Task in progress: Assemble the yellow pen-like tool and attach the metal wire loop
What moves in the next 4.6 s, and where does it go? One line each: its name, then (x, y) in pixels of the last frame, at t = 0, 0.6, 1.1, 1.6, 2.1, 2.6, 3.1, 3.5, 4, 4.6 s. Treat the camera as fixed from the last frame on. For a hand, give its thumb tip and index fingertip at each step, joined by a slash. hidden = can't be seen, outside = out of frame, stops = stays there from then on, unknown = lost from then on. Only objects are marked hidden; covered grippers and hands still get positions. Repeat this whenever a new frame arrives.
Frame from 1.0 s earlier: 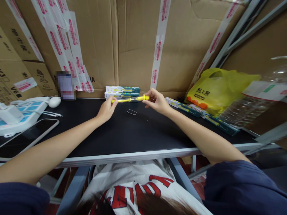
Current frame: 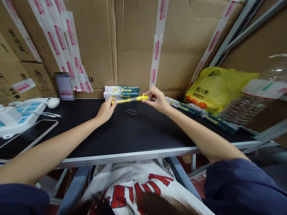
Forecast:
yellow pen-like spring scale: (130, 100) (129, 100) (129, 100) (130, 101) (124, 111) (116, 109) (117, 110) (117, 113) (120, 113) (120, 117)
metal wire loop: (131, 112) (131, 112) (131, 112) (131, 112) (131, 112) (132, 112) (135, 113) (134, 111) (137, 106) (136, 108)
left hand: (117, 102)/(116, 103) (117, 102)/(116, 104) (117, 102)/(116, 104) (122, 105)/(118, 105) (128, 111)/(131, 107) (123, 109)/(124, 106) (123, 110)/(124, 107) (126, 111)/(126, 109) (129, 107)/(128, 112) (130, 110)/(130, 111)
right hand: (142, 101)/(146, 97) (141, 102)/(145, 98) (141, 102)/(145, 98) (141, 101)/(145, 97) (134, 109)/(136, 104) (134, 114)/(136, 115) (139, 115)/(139, 115) (133, 109)/(137, 111) (137, 104)/(141, 106) (136, 105)/(141, 107)

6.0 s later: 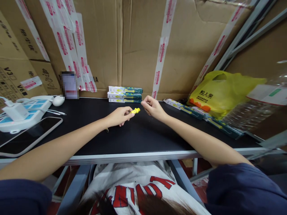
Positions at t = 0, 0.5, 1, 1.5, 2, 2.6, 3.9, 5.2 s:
yellow pen-like spring scale: (124, 118) (122, 120) (121, 120) (122, 118) (123, 120) (122, 122) (122, 118) (133, 110)
metal wire loop: (142, 110) (139, 112) (138, 111) (141, 106) (139, 104) (139, 105) (138, 109) (141, 110)
left hand: (135, 115)/(134, 116) (135, 116)/(133, 117) (134, 111)/(130, 116) (134, 107)/(131, 111) (133, 106)/(133, 113) (131, 106)/(134, 115) (133, 110)/(132, 112) (135, 113)/(132, 115)
right hand: (140, 102)/(145, 105) (138, 106)/(144, 107) (138, 109)/(142, 111) (134, 110)/(139, 110) (134, 109)/(139, 111) (133, 111)/(139, 111) (138, 108)/(141, 108) (142, 102)/(144, 104)

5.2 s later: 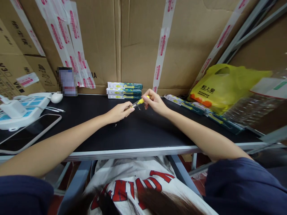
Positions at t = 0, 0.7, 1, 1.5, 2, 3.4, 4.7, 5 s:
yellow pen-like spring scale: (132, 106) (140, 103) (144, 102) (145, 101) (147, 100) (145, 101) (148, 95) (149, 96)
metal wire loop: (141, 106) (146, 100) (149, 97) (151, 97) hidden (152, 97) (155, 93) (156, 93)
left hand: (135, 109)/(132, 112) (137, 105)/(136, 109) (140, 119)/(139, 112) (137, 118)/(138, 112) (134, 114)/(137, 106) (137, 115)/(134, 117) (135, 109)/(137, 114) (137, 108)/(138, 114)
right hand: (142, 98)/(144, 100) (150, 89)/(148, 91) (153, 86)/(152, 88) (154, 84)/(154, 87) (157, 81)/(160, 87) (155, 82)/(152, 87) (160, 79)/(159, 84) (161, 79)/(158, 83)

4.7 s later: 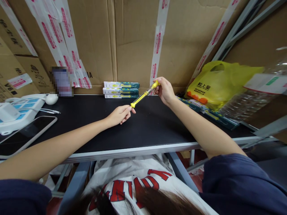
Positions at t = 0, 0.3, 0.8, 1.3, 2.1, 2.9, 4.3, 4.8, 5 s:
yellow pen-like spring scale: (145, 94) (145, 95) (144, 96) (144, 96) (145, 96) (146, 95) (123, 111) (124, 111) (122, 110)
long white and teal product box: (185, 104) (185, 104) (185, 104) (185, 104) (185, 104) (185, 104) (185, 104) (179, 101) (166, 102)
left hand: (132, 108)/(134, 113) (134, 108)/(135, 113) (134, 114)/(132, 113) (132, 111)/(133, 113) (132, 111)/(135, 114) (133, 109)/(131, 115) (132, 110)/(135, 103) (131, 112)/(134, 107) (132, 112)/(129, 108)
right hand: (156, 77)/(155, 82) (157, 78)/(154, 82) (156, 76)/(154, 83) (156, 77)/(154, 82) (157, 76)/(155, 83) (160, 75)/(158, 82) (135, 98)/(136, 101) (167, 99)/(174, 94) (156, 102)/(158, 98)

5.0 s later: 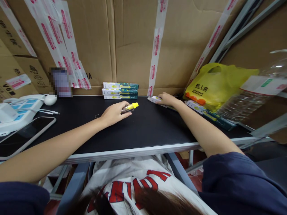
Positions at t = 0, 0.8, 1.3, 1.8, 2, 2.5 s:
long white and teal product box: (165, 103) (152, 110) (152, 111) (152, 111) (155, 106) (160, 103)
left hand: (131, 113)/(129, 109) (131, 111)/(126, 110) (132, 114)/(127, 113) (134, 116)/(126, 114) (133, 112)/(125, 112) (130, 113)/(122, 114)
right hand: (155, 103)/(158, 99) (135, 112)/(129, 103) (129, 116)/(129, 105) (133, 118)/(133, 111) (136, 113)/(136, 107) (138, 108)/(137, 103)

